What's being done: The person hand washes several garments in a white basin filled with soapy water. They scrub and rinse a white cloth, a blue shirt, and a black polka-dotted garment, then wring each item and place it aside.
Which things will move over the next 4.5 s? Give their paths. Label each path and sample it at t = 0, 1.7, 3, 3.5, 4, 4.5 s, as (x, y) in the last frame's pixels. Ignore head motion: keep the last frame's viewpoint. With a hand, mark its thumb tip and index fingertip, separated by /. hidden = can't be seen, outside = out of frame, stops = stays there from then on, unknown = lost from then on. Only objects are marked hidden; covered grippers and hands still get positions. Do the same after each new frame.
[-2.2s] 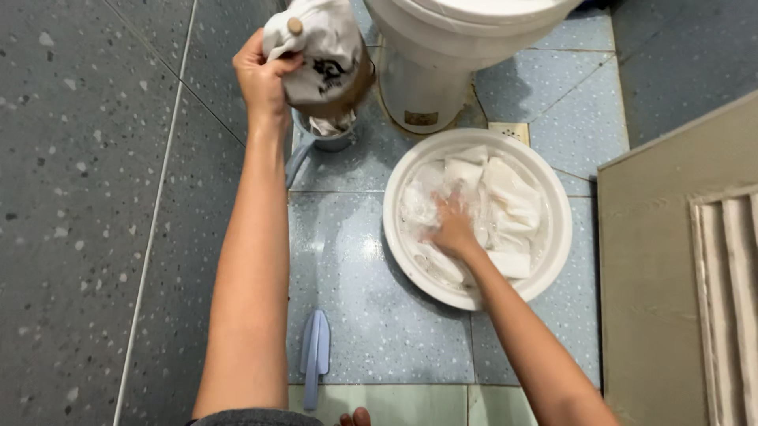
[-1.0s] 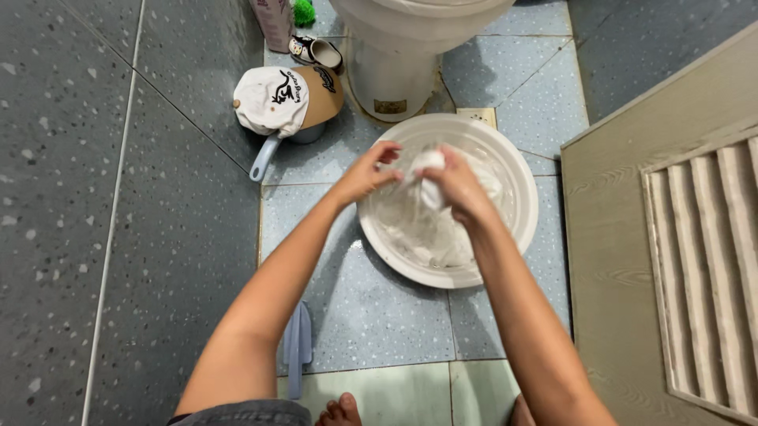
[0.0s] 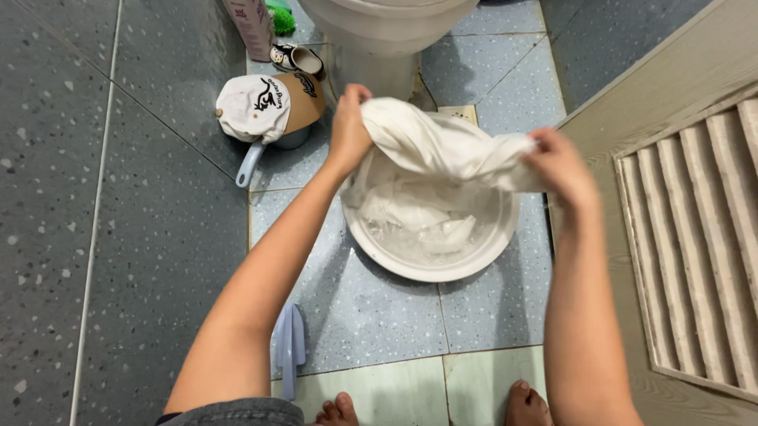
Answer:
white cloth garment: (432, 160) (494, 73) (439, 158) (423, 124) (467, 37) (436, 174)
left hand: (380, 118)/(368, 97) (440, 46)/outside (451, 117)/(452, 86) (434, 6)/outside outside (442, 117)/(412, 114)

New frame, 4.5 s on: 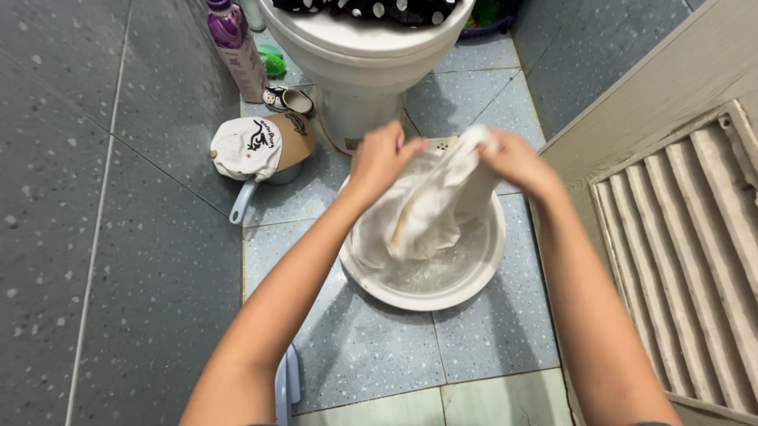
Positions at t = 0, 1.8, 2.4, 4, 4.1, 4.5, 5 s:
white cloth garment: (424, 207) (479, 101) (422, 216) (473, 80) (493, 87) (436, 148) (448, 130)
left hand: (426, 154)/(398, 152) outside (407, 226)/(408, 197) (420, 154)/(411, 123) (394, 146)/(395, 130) (427, 129)/(419, 116) (404, 117)/(413, 103)
right hand: (479, 150)/(471, 144) (611, 4)/outside (422, 239)/(430, 194) unknown

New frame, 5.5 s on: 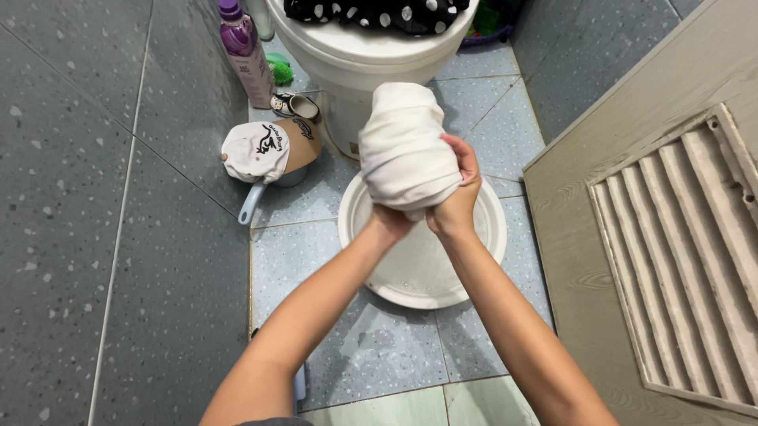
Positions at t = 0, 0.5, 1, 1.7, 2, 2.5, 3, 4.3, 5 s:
white cloth garment: (406, 148) (429, 189) (401, 201) (236, 131) (244, 131) (271, 140) stops
blue shirt: hidden hidden hidden outside outside outside outside outside (438, 207)
black garment: hidden hidden hidden outside outside outside outside outside (437, 256)
left hand: (383, 160)/(413, 152) (401, 176)/(404, 166) (375, 198)/(374, 183) (254, 155)/(231, 153) (257, 162)/(227, 159) (322, 173)/(295, 155) outside outside (392, 142)/(406, 167)
right hand: (437, 153)/(446, 135) (454, 182)/(437, 171) (432, 189)/(419, 183) (331, 254)/(321, 226) (332, 265)/(320, 241) (368, 194)/(363, 176) (432, 132)/(439, 114) (470, 33)/outside (485, 208)/(492, 183)

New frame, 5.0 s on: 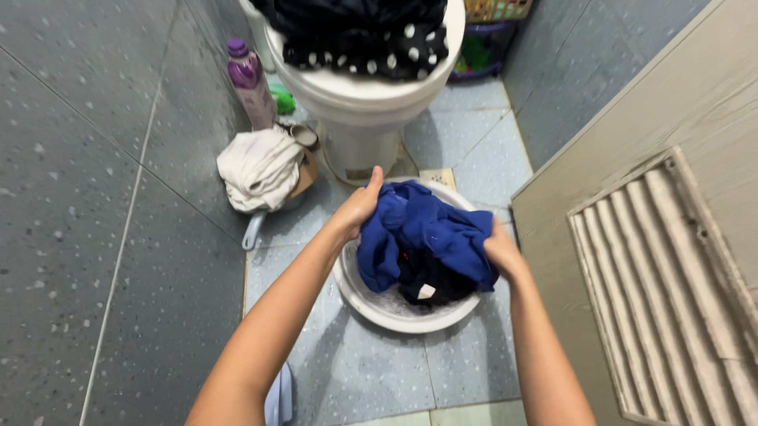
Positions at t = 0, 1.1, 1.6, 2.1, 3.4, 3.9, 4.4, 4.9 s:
blue shirt: (426, 231) (415, 237) (420, 238) (383, 265) (409, 292) (406, 277) (390, 290) (390, 290)
black garment: (429, 278) (417, 289) (409, 271) (429, 255) (407, 244) (407, 248) (426, 236) (416, 196)
left hand: (382, 170)/(397, 193) (377, 263)/(382, 253) (376, 251)/(378, 232) (397, 235)/(383, 196) (397, 283)/(402, 239) (399, 271)/(401, 246) (410, 207)/(412, 199) (390, 136)/(386, 132)
right hand: (475, 232)/(482, 208) (406, 264)/(422, 227) (401, 283)/(409, 262) (430, 217)/(447, 214) (409, 285)/(415, 235) (420, 270)/(422, 241) (451, 209)/(453, 201) (476, 154)/(487, 147)

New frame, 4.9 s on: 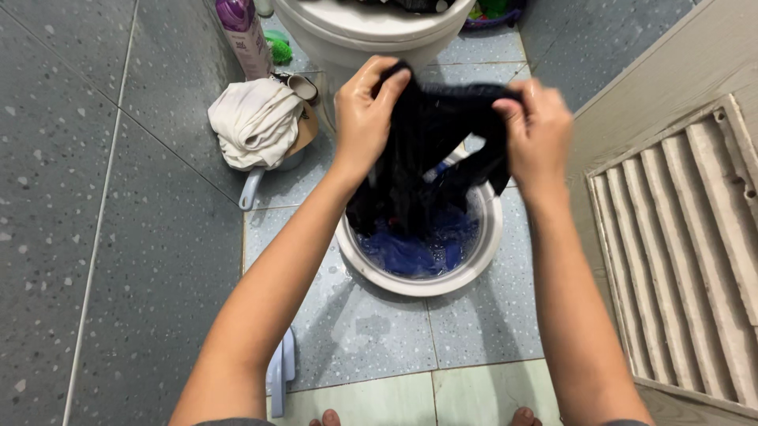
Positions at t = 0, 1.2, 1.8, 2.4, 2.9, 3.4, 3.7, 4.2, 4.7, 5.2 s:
blue shirt: (417, 245) (417, 245) (417, 245) (417, 245) (417, 245) (417, 245) (417, 245) (396, 209) (376, 230) (404, 158)
black garment: (426, 148) (408, 200) (489, 148) (392, 174) (423, 190) (360, 183) (311, 209) (272, 238) (263, 243) (268, 248)
left hand: (404, 75)/(399, 71) (394, 195)/(394, 178) (452, 156)/(446, 128) (366, 149)/(419, 158) (403, 164)/(414, 167) (340, 168)/(361, 170) (279, 194)/(299, 196) (254, 230)/(243, 245) (302, 233)/(274, 224) (416, 230)/(384, 173)
right hand: (497, 100)/(509, 95) (413, 219)/(437, 187) (447, 166)/(468, 146) (404, 175)/(400, 160) (452, 186)/(449, 183) (388, 198)/(385, 173) (348, 238)/(328, 183) (401, 245)/(396, 204) (400, 204)/(407, 187) (446, 96)/(495, 89)

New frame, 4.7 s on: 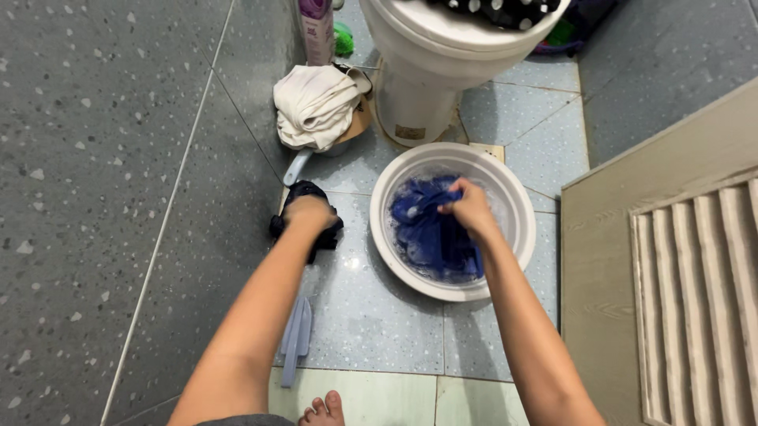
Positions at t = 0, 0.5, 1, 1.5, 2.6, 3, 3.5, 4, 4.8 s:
blue shirt: (436, 227) (517, 162) (526, 177) (481, 202) (505, 179) (529, 154) (530, 161) (470, 160) (491, 175)
left hand: (340, 220)/(314, 206) (456, 237)/(435, 177) (454, 139)/(455, 144) (426, 209)/(440, 173) (445, 164)/(462, 146) (513, 135)/(506, 112) (446, 199)/(436, 186) (411, 157)/(451, 156) (472, 180)/(471, 164)
right hand: (441, 209)/(451, 195) (546, 113)/(596, 115) (541, 150)/(550, 152) (477, 257)/(490, 205) (462, 240)/(505, 202) (462, 200)/(484, 185) (579, 150)/(588, 142) (478, 163)/(489, 157) (477, 170)/(458, 164)

